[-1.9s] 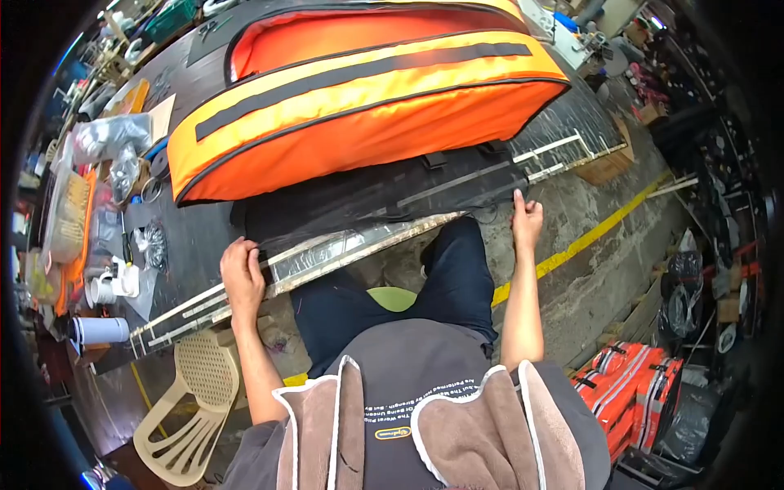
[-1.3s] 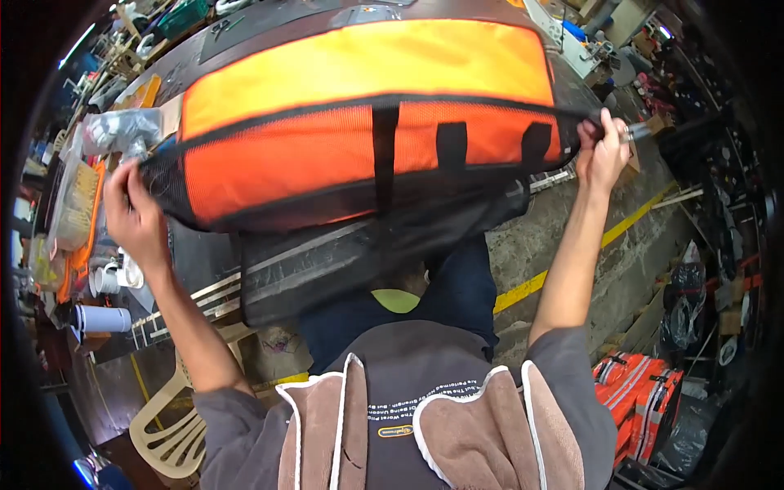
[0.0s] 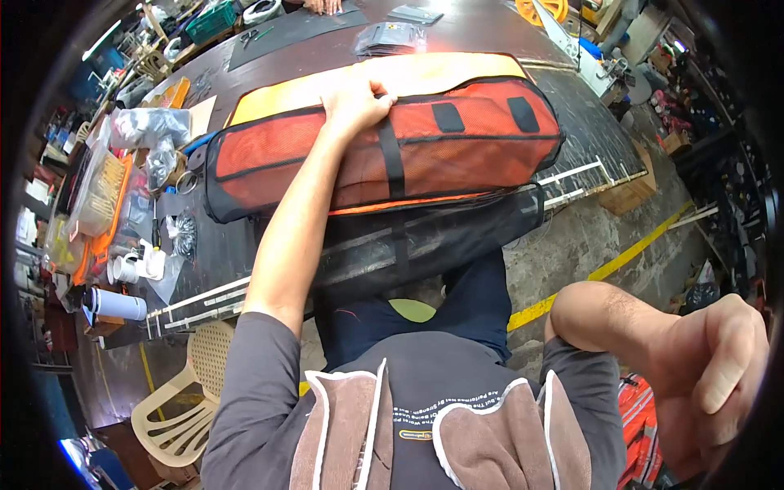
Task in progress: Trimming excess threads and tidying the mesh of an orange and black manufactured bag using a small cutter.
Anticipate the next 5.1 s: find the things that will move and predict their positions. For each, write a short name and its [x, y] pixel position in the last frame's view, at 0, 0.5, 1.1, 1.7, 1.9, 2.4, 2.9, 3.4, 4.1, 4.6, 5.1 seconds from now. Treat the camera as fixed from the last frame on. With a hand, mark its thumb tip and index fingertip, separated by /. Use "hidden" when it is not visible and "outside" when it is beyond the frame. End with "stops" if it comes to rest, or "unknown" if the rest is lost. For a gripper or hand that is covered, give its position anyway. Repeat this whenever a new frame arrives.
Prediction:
orange bag with black mesh flaps: [382, 153] [396, 153] [400, 173] [394, 165] [389, 163] [396, 170] [399, 170] [400, 157] [408, 153] [398, 146] [396, 147]
small thread snips: hidden [492, 196] [488, 253] [504, 196] [497, 196] [472, 236] [499, 240] [498, 204] [495, 154] [480, 161] [463, 177]
left hand: [396, 98]/[381, 95] [421, 225]/[424, 213] [431, 266]/[427, 249] [426, 226]/[416, 207] [412, 218]/[407, 214] [416, 234]/[417, 241] [419, 222]/[421, 230] [392, 131]/[394, 124] [421, 155]/[414, 150] [428, 164]/[432, 160] [426, 159]/[430, 156]

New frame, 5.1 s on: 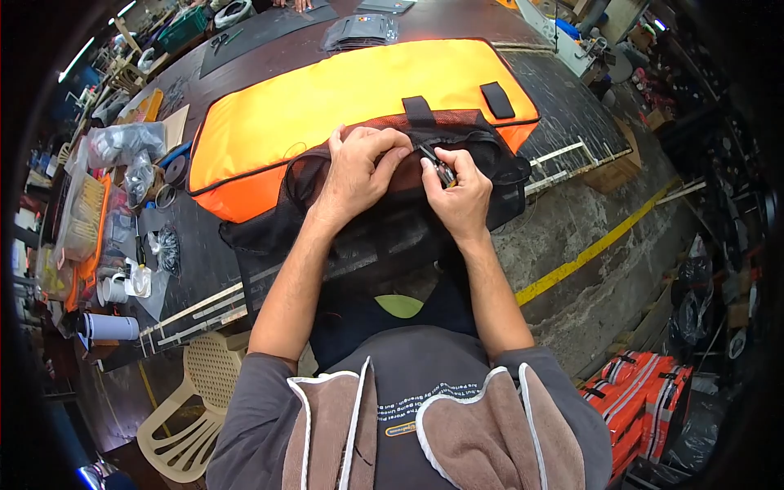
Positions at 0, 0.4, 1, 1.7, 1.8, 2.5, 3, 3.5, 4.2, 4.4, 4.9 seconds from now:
orange bag with black mesh flaps: [368, 141] [365, 142] [368, 144] [360, 151] [358, 155] [350, 155] [348, 155] [343, 162] [338, 162] [337, 163] [322, 159]
small thread snips: [439, 167] [439, 165] [447, 140] [464, 124] [469, 101] [427, 92] [423, 98] [421, 85] [347, 133] [346, 137] [403, 142]
left hand: [399, 150]/[403, 147] [401, 156]/[403, 152] [358, 141]/[364, 140] [287, 180]/[288, 170] [272, 139]/[267, 134] [221, 178]/[207, 161] [238, 177]/[238, 143] [222, 157]/[222, 146] [151, 164]/[156, 152] [128, 221]/[106, 209] [208, 193]/[207, 179]
right hand: [426, 160]/[438, 154] [427, 154]/[438, 151] [425, 135]/[448, 129] [442, 119]/[458, 124] [442, 101]/[458, 107] [428, 89]/[434, 94] [427, 99]/[427, 96] [423, 88]/[419, 79] [335, 135]/[338, 124] [335, 138]/[342, 130] [386, 139]/[389, 107]

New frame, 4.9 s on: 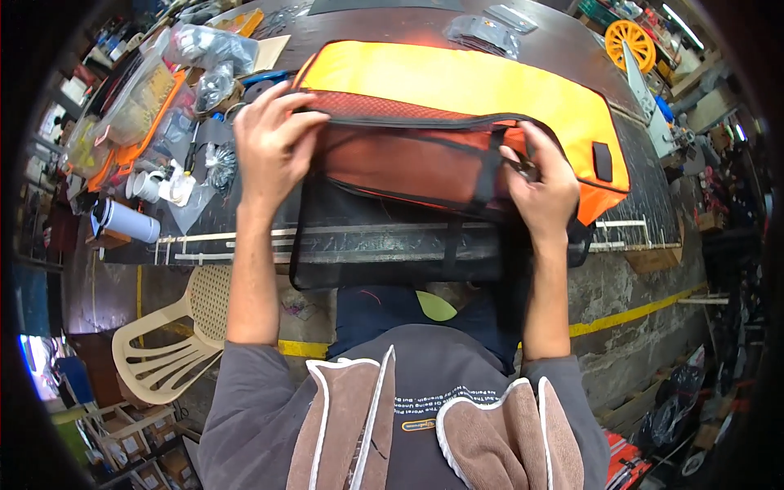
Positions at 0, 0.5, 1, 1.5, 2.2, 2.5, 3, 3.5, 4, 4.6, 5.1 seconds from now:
orange bag with black mesh flaps: [447, 147] [453, 163] [453, 167] [462, 180] [472, 176] [476, 169] [464, 167] [447, 153] [450, 161] [454, 153] [463, 135]
small thread snips: [522, 164] [576, 290] [541, 314] [619, 326] [613, 327] [629, 323] [637, 305] hidden hidden hidden hidden
left hand: [311, 127]/[319, 113] [277, 258]/[280, 256] [279, 290]/[278, 283] [259, 295]/[255, 286] [244, 287]/[240, 282] [226, 267]/[223, 261] [230, 254]/[228, 249] [275, 45]/[274, 44] [283, 175]/[272, 156] [317, 135]/[303, 125] [320, 79]/[309, 93]
right hand: [506, 154]/[523, 127] [568, 297]/[563, 284] [538, 319]/[540, 309] [614, 322]/[619, 311] [606, 325]/[611, 313] [616, 321]/[618, 308] [620, 310]/[621, 298] [634, 134]/[633, 134] [632, 217]/[621, 234] [604, 193]/[594, 202] [637, 159]/[641, 175]

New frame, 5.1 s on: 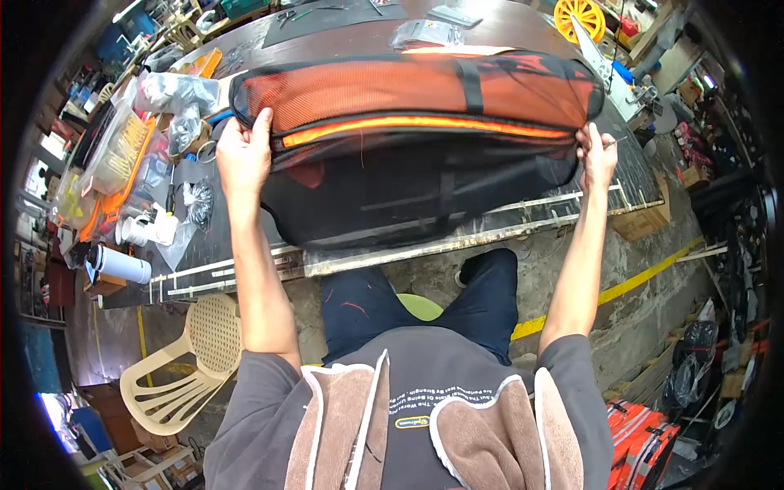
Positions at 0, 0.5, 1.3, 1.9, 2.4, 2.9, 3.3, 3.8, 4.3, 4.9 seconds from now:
orange bag with black mesh flaps: [410, 135] [410, 110] [412, 93] [409, 120] [395, 114] [392, 113] [407, 125] [415, 130] [417, 138] [421, 138]
small thread snips: hidden [504, 101] [491, 84] [490, 92] [448, 85] [438, 71] [446, 111] [454, 148] [460, 167] [466, 173]
left hand: [266, 109]/[260, 123] [265, 103]/[242, 116] [406, 74]/[413, 63] [374, 108]/[399, 89] [388, 69]/[382, 61] [380, 64]/[375, 67] [406, 98]/[405, 88] [422, 121]/[417, 119] [419, 131]/[414, 124] [407, 118]/[402, 116]
right hand: [591, 120]/[599, 135] [468, 82]/[461, 96] [465, 55]/[452, 78] [453, 72]/[446, 98] [421, 78]/[416, 93] [425, 70]/[439, 50] [440, 107]/[437, 93] [449, 136]/[449, 125] [450, 151]/[453, 141] [453, 159]/[457, 149]

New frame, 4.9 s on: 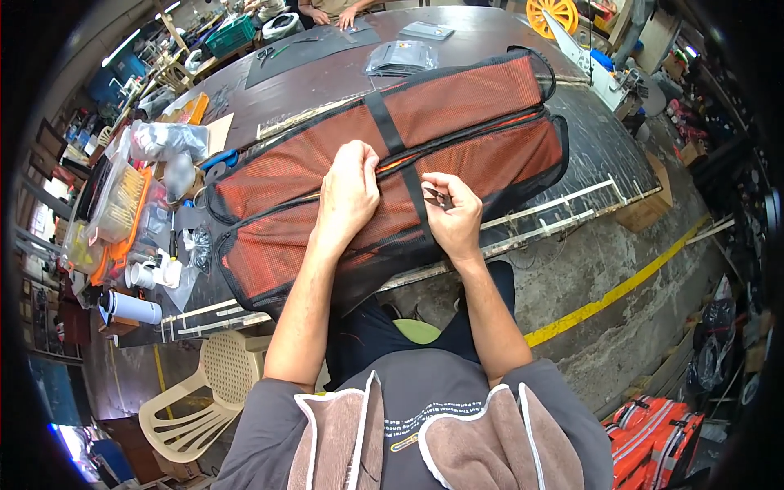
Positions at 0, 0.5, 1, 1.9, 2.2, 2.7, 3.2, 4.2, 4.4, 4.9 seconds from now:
orange bag with black mesh flaps: [392, 169] [388, 167] [387, 167] [393, 179] [392, 186] [392, 189] [389, 191] [387, 178] stops
small thread snips: [440, 198] [442, 197] [445, 195] [427, 177] [430, 185] [409, 198] [426, 194] [441, 185] [438, 188] [422, 184]
left hand: [371, 153]/[368, 152] [373, 162]/[373, 155] [378, 155]/[373, 156] [390, 161]/[385, 161] [380, 161]/[378, 161] [377, 165]/[379, 165] [361, 155]/[365, 160] [374, 168]/[381, 161] [372, 169]/[391, 161] [372, 161]/[371, 158]
right hand: [425, 187]/[427, 176] [426, 189]/[427, 175] [421, 189]/[436, 170] [416, 174]/[432, 167] [419, 181]/[432, 173] [400, 197]/[412, 186] [409, 191]/[425, 181] [408, 175]/[425, 186] [406, 181]/[424, 194] [404, 187]/[418, 176]

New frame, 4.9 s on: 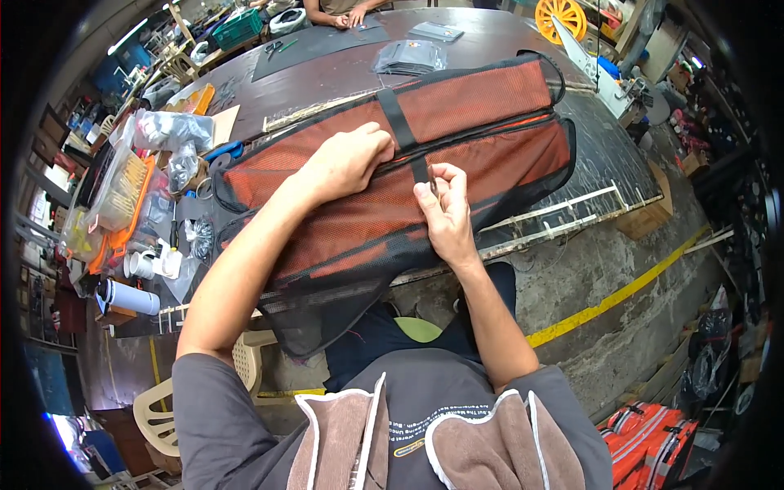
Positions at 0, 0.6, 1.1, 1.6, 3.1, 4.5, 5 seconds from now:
orange bag with black mesh flaps: [394, 178] [383, 165] [380, 165] [373, 160] [354, 168] [338, 162] [338, 162]
small thread snips: [432, 181] [413, 142] [402, 139] [433, 158] [370, 150] [402, 204] [402, 202]
left hand: [382, 157]/[382, 153] [375, 117]/[371, 116] [381, 119]/[378, 120] [325, 91]/[328, 98] [345, 126]/[346, 131] [273, 149]/[275, 152] [147, 184]/[132, 178]
right hand: [415, 183]/[428, 173] [402, 137]/[415, 136] [392, 141]/[410, 139] [420, 154]/[432, 141] [356, 153]/[373, 145] [389, 208]/[398, 192] [386, 205]/[396, 186]

